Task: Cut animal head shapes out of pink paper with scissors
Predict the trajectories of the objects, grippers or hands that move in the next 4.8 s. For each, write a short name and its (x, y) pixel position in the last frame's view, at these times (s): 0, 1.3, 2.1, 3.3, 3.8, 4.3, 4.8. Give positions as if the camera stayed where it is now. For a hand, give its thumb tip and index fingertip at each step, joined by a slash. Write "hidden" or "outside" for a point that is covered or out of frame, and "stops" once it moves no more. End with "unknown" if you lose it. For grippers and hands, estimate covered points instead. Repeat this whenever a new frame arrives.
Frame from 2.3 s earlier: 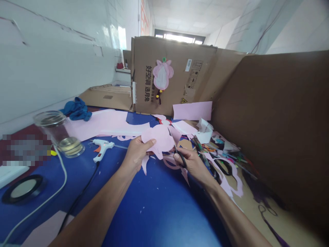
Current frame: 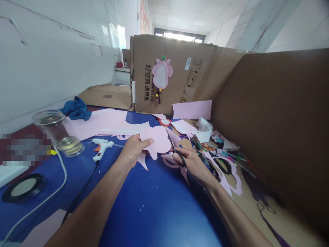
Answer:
pink paper animal head cutout: (156, 140) (157, 140) (154, 142) (154, 145) (153, 146) (157, 139) (156, 139)
left hand: (156, 140)/(154, 138) (156, 140)/(155, 139) (153, 141)/(152, 139) (152, 144)/(151, 142) (152, 146)/(151, 143) (151, 137)/(149, 137) (158, 141)/(157, 142)
right hand: (172, 154)/(172, 160) (172, 154)/(177, 163) (171, 155)/(169, 159) (171, 157)/(168, 160) (170, 157)/(165, 158) (172, 152)/(167, 151) (170, 152)/(166, 151)

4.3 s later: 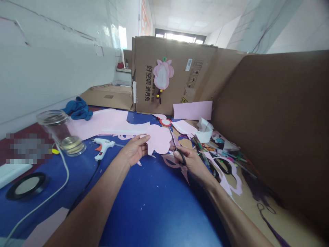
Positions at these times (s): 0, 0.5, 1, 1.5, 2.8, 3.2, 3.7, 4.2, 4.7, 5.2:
pink paper animal head cutout: (158, 139) (157, 139) (156, 139) (155, 139) (154, 139) (155, 139) (159, 143) (164, 150) (160, 144) (138, 124)
black-handled scissors: (177, 148) (175, 148) (174, 149) (174, 149) (175, 150) (174, 149) (183, 145) (184, 145) (184, 144) (186, 138)
left hand: (152, 137)/(150, 137) (159, 141)/(158, 142) (159, 142)/(157, 139) (158, 142)/(157, 139) (156, 142)/(155, 139) (157, 142)/(156, 139) (159, 147)/(158, 143) (163, 154)/(161, 151) (160, 148)/(159, 145) (141, 130)/(140, 128)
right hand: (173, 152)/(168, 151) (171, 152)/(167, 151) (171, 153)/(166, 151) (171, 154)/(166, 151) (171, 154)/(168, 156) (170, 152)/(167, 154) (176, 148)/(175, 144) (176, 151)/(176, 143) (179, 146)/(175, 143) (180, 139)/(179, 135)

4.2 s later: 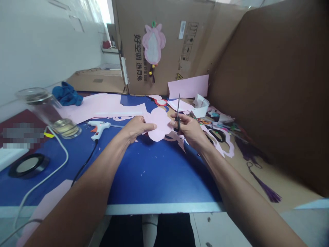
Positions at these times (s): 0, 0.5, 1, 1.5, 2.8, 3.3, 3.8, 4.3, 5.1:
pink paper animal head cutout: (158, 124) (154, 118) (128, 98) (153, 115) (163, 122) (165, 116) (164, 115) (161, 113) (156, 107)
black-handled scissors: (178, 117) (177, 116) (180, 110) (182, 112) (181, 120) (183, 117) (184, 116) (190, 114) (169, 124)
left hand: (158, 128)/(156, 126) (154, 122)/(153, 119) (132, 104)/(131, 102) (152, 120)/(153, 116) (159, 124)/(157, 125) (163, 119)/(161, 121) (162, 119)/(159, 121) (159, 117)/(157, 118) (156, 111)/(154, 111)
right hand: (170, 123)/(170, 117) (172, 118)/(169, 118) (173, 110)/(173, 109) (176, 113)/(174, 112) (172, 121)/(181, 119) (174, 116)/(184, 117) (172, 115)/(182, 116) (179, 111)/(183, 114) (157, 122)/(168, 123)

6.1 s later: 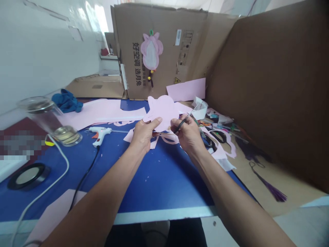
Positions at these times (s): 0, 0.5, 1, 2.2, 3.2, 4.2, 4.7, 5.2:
pink paper animal head cutout: (162, 113) (165, 116) (158, 121) (139, 106) (141, 108) (141, 108) (140, 109) (142, 111)
black-handled scissors: (183, 122) (187, 119) (182, 120) (162, 123) stops
left hand: (164, 118)/(160, 117) (167, 124)/(163, 125) (163, 125)/(161, 119) (146, 107)/(141, 106) (147, 109)/(144, 110) (148, 109)/(143, 109) (147, 109)/(143, 110) (147, 112)/(146, 113)
right hand: (172, 121)/(183, 122) (176, 120)/(185, 119) (171, 122)/(176, 119) (154, 129)/(155, 127) stops

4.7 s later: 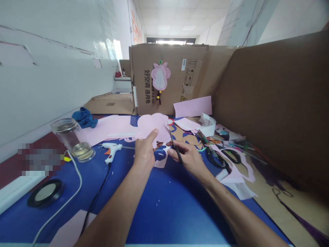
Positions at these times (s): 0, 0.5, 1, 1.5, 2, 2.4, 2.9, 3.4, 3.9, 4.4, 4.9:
black-handled scissors: (173, 144) (174, 144) (173, 143) (173, 144) (173, 143) (173, 143) (175, 143) (181, 138) (174, 144) stops
left hand: (160, 129)/(156, 129) (160, 131)/(158, 131) (160, 134)/(160, 135) (160, 134)/(160, 134) (161, 131)/(159, 134) (160, 130)/(157, 134) (157, 128)/(154, 130) (161, 131)/(159, 131) (157, 128)/(154, 129) (159, 129)/(156, 131) (160, 129)/(156, 131)
right hand: (167, 151)/(166, 147) (167, 150)/(166, 146) (166, 148)/(165, 146) (165, 147)/(164, 146) (165, 148)/(164, 146) (165, 148)/(163, 147) (167, 146)/(166, 146) (174, 141)/(171, 140) (167, 149)/(165, 146) stops

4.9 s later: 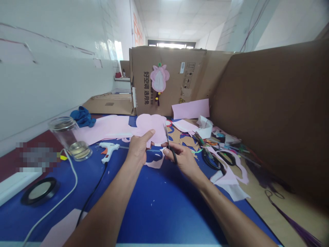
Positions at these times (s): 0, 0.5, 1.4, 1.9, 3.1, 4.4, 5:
pink paper animal head cutout: (152, 128) (152, 129) (159, 135) (171, 154) (173, 160) (175, 163) (175, 158)
black-handled scissors: (169, 145) (169, 145) (191, 132) (190, 139) (186, 143) (191, 144) (187, 142)
left hand: (157, 130)/(153, 132) (156, 130)/(153, 133) (163, 138)/(161, 137) (171, 161)/(172, 154) (173, 156)/(166, 156) (173, 160)/(173, 157) (176, 156)/(174, 152)
right hand: (162, 150)/(161, 148) (162, 150)/(160, 148) (185, 135)/(180, 136) (180, 146)/(187, 141) (180, 152)/(185, 146) (182, 153)/(189, 147) (181, 151)/(186, 147)

